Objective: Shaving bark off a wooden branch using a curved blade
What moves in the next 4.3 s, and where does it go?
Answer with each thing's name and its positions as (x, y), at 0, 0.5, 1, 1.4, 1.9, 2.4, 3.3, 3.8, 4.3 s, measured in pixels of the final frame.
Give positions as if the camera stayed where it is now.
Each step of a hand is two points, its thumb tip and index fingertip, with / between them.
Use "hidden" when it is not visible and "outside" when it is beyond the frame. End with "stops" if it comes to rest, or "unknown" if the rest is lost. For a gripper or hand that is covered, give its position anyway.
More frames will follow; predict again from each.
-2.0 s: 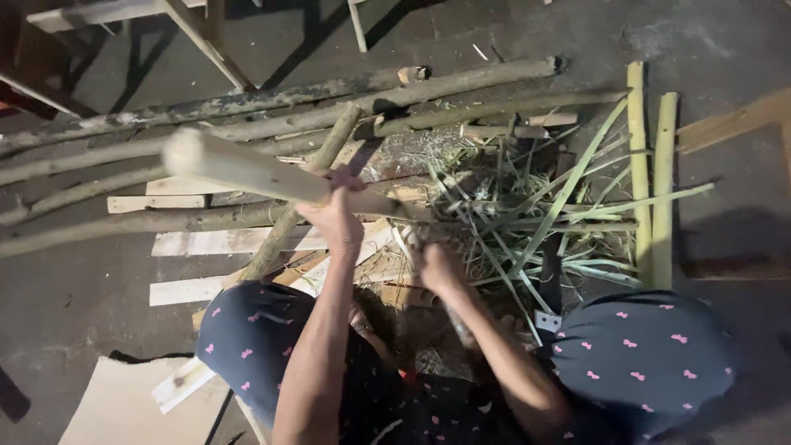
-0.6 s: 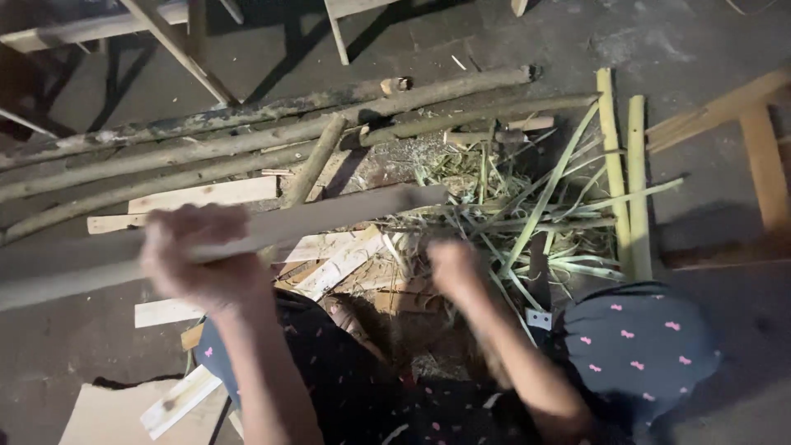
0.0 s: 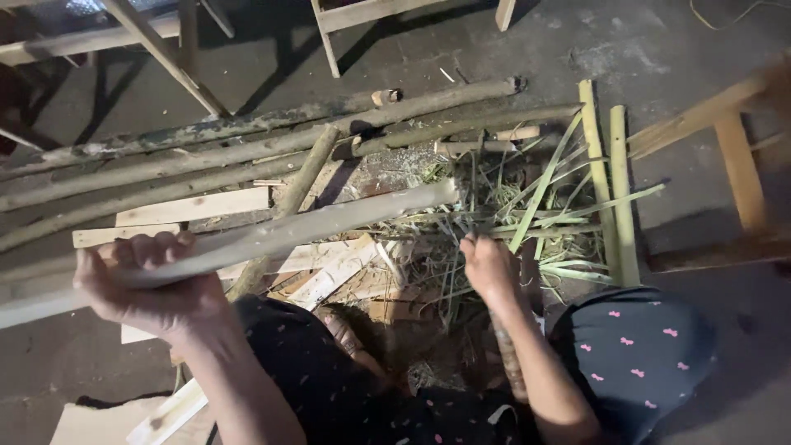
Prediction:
pale peeled wooden branch: (247, 242) (241, 243) (237, 246) (223, 253) (269, 245) (258, 254) (218, 254) (307, 216) (309, 234)
curved billhook blade with wooden handle: (488, 266) (447, 272) (487, 266) (501, 257) (399, 300) (428, 289) (498, 270) (469, 270) (420, 283)
left hand: (84, 249)/(107, 247) (130, 229)/(159, 238) (56, 258)/(88, 248) (99, 280)/(118, 271) (291, 230)/(283, 223) (190, 260)/(210, 246) (138, 248)/(163, 243) (316, 191)/(299, 197) (199, 219)/(220, 199)
right hand: (466, 243)/(465, 260) (438, 261)/(438, 262) (469, 248)/(465, 258) (489, 240)/(482, 247) (387, 305)/(398, 314) (420, 288)/(422, 296) (486, 257)/(490, 270) (454, 260)/(456, 270) (405, 283)/(413, 299)

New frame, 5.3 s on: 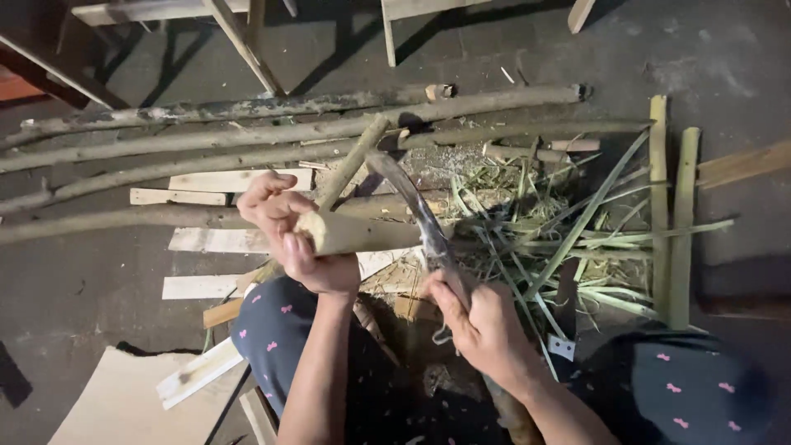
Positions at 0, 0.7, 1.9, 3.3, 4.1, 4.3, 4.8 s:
pale peeled wooden branch: (371, 235) (373, 244) (391, 242) (365, 244) (374, 241) stops
curved billhook blade with wooden handle: (455, 282) (422, 297) (420, 309) (411, 293) (418, 301) (450, 295) (462, 289)
left hand: (299, 236)/(314, 214) (282, 254)/(302, 221) (290, 254)/(312, 232) (235, 263)/(257, 234) (254, 253)/(280, 235) (245, 250)/(266, 231) (257, 257)/(278, 231)
right hand: (428, 285)/(424, 298) (402, 297)/(414, 318) (403, 302)/(396, 311) (384, 294)/(405, 312) (394, 300)/(409, 313) (426, 279)/(430, 287) (433, 290)/(444, 291)

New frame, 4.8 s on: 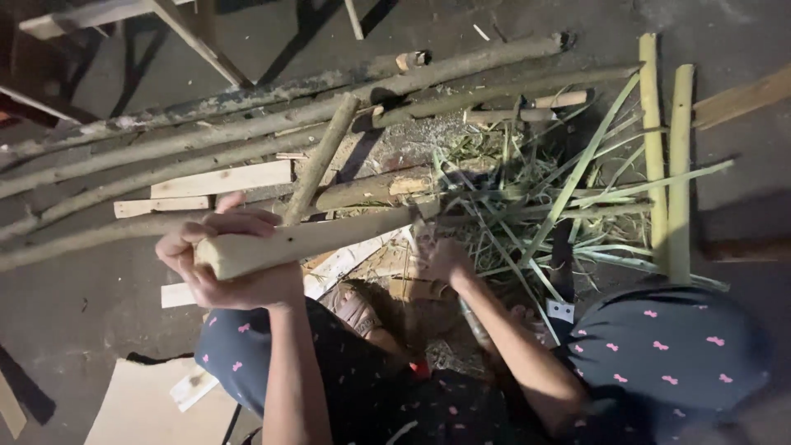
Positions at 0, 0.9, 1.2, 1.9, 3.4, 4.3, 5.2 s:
pale peeled wooden branch: (328, 235) (266, 237) (263, 239) (265, 218) (291, 208) (295, 192) (303, 199)
curved billhook blade with wooden handle: (450, 262) (446, 275) (468, 257) (507, 255) (467, 270) (467, 270) (483, 267)
left hand: (194, 271)/(216, 238) (206, 245)/(220, 240) (190, 235)/(206, 235) (51, 271)/(81, 270) (114, 226)/(148, 223) (129, 196)/(164, 161) (342, 198)/(312, 181)
right hand: (423, 265)/(435, 264) (436, 270)/(438, 274) (460, 253)/(458, 258) (497, 245)/(493, 258) (531, 205)/(544, 166) (559, 193)/(542, 214) (467, 251)/(479, 246)

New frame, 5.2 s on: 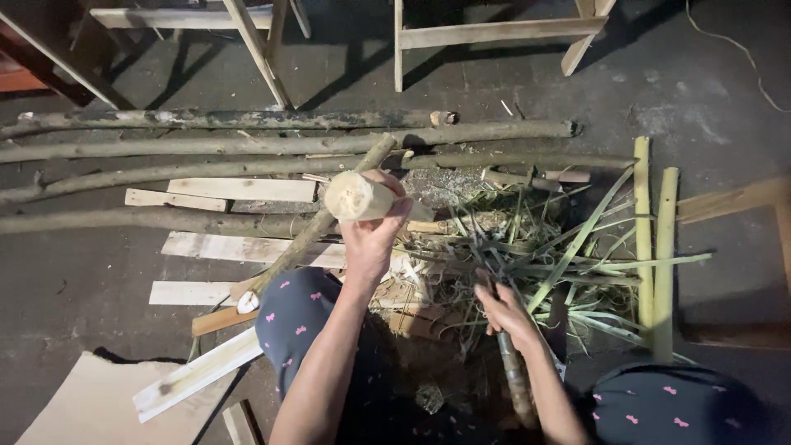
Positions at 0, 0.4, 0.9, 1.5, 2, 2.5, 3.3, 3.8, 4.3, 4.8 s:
pale peeled wooden branch: (383, 200) (372, 194) (381, 180) (440, 196) (455, 219) (449, 227) (441, 235) (451, 249) (451, 238) (466, 224)
curved billhook blade with wooden handle: (494, 303) (509, 300) (505, 302) (523, 282) (518, 264) (518, 258) (544, 270) (545, 272) (525, 286) (516, 265)
left hand: (417, 206)/(395, 187) (403, 191)/(374, 171) (394, 170)/(367, 152) (452, 206)/(449, 171) (460, 236)/(469, 198) (464, 240)/(461, 209) (467, 230)/(455, 175) (476, 250)/(468, 227) (474, 246)/(476, 226) (475, 230)/(475, 218)
right hand: (478, 288)/(485, 287) (494, 285)/(487, 274) (492, 282)/(485, 277) (503, 270)/(499, 300) (493, 261)/(494, 291) (496, 259)/(491, 268) (522, 275)/(515, 267) (518, 291)/(526, 238) (493, 309)/(499, 254) (490, 283)/(497, 298)

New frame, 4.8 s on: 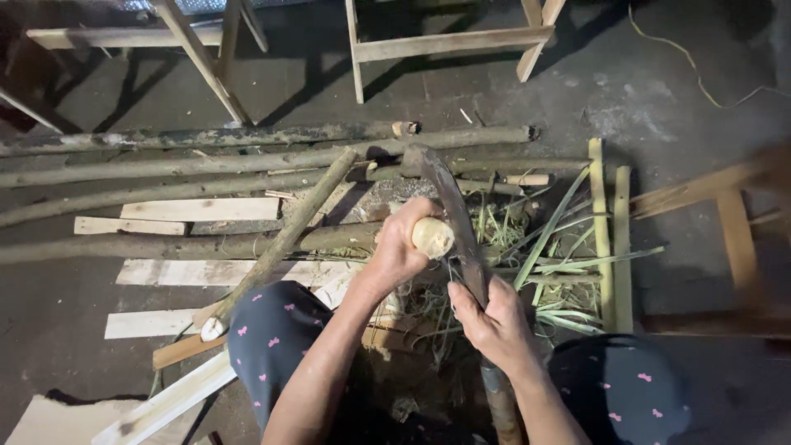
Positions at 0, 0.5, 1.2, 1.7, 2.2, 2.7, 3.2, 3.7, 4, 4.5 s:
pale peeled wooden branch: (428, 235) (426, 212) (408, 197) (388, 210) (329, 207) (330, 207) (354, 211) (361, 216) (353, 217) (354, 216)
curved billhook blade with wooden handle: (473, 274) (475, 251) (463, 234) (448, 245) (400, 299) (425, 288) (446, 298) (389, 280) (419, 264) (397, 274)
left hand: (438, 240)/(435, 229) (445, 212)/(437, 204) (435, 203)/(421, 185) (381, 223)/(372, 166) (281, 182)/(296, 186) (270, 186)/(299, 186) (296, 181)/(306, 190) (303, 207)/(295, 211) (299, 217)/(297, 212) (300, 211)/(292, 207)
right hand: (454, 292)/(461, 307) (452, 259)/(458, 287) (436, 249)/(444, 273) (428, 235)/(429, 215) (379, 285)/(383, 297) (394, 270)/(399, 291) (433, 279)/(426, 300) (370, 275)/(373, 292) (397, 270)/(401, 295) (368, 256)/(386, 276)

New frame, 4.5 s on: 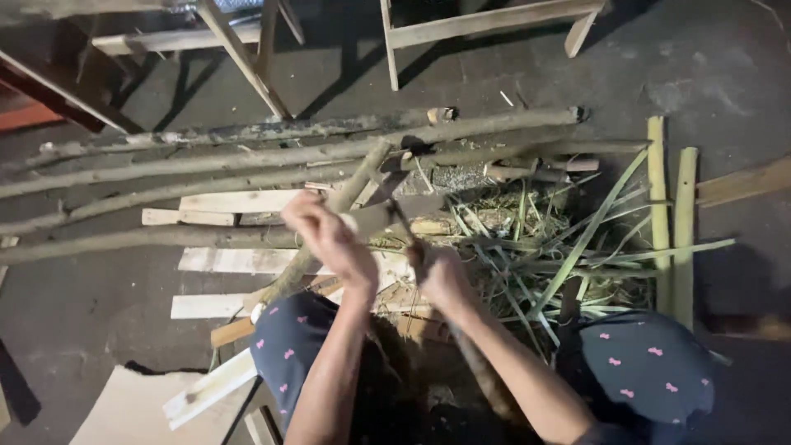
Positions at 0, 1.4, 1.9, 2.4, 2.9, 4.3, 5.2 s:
pale peeled wooden branch: (383, 216) (386, 225) (385, 212) (389, 218) (390, 219) (355, 188) (364, 226)
curved billhook blade with wooden handle: (430, 272) (421, 291) (420, 272) (430, 292) (421, 280) (542, 285) (486, 298)
left hand: (331, 212)/(322, 209) (312, 202)/(322, 213) (295, 194)/(294, 186) (294, 215)/(306, 224) (304, 222)/(312, 231) (346, 163)/(317, 158) (279, 191)/(294, 192)
right hand: (401, 254)/(420, 273) (403, 289)/(407, 300) (401, 268)/(409, 276) (409, 269)/(410, 289) (401, 271)/(406, 283) (524, 267)/(520, 283) (468, 279)/(475, 299)

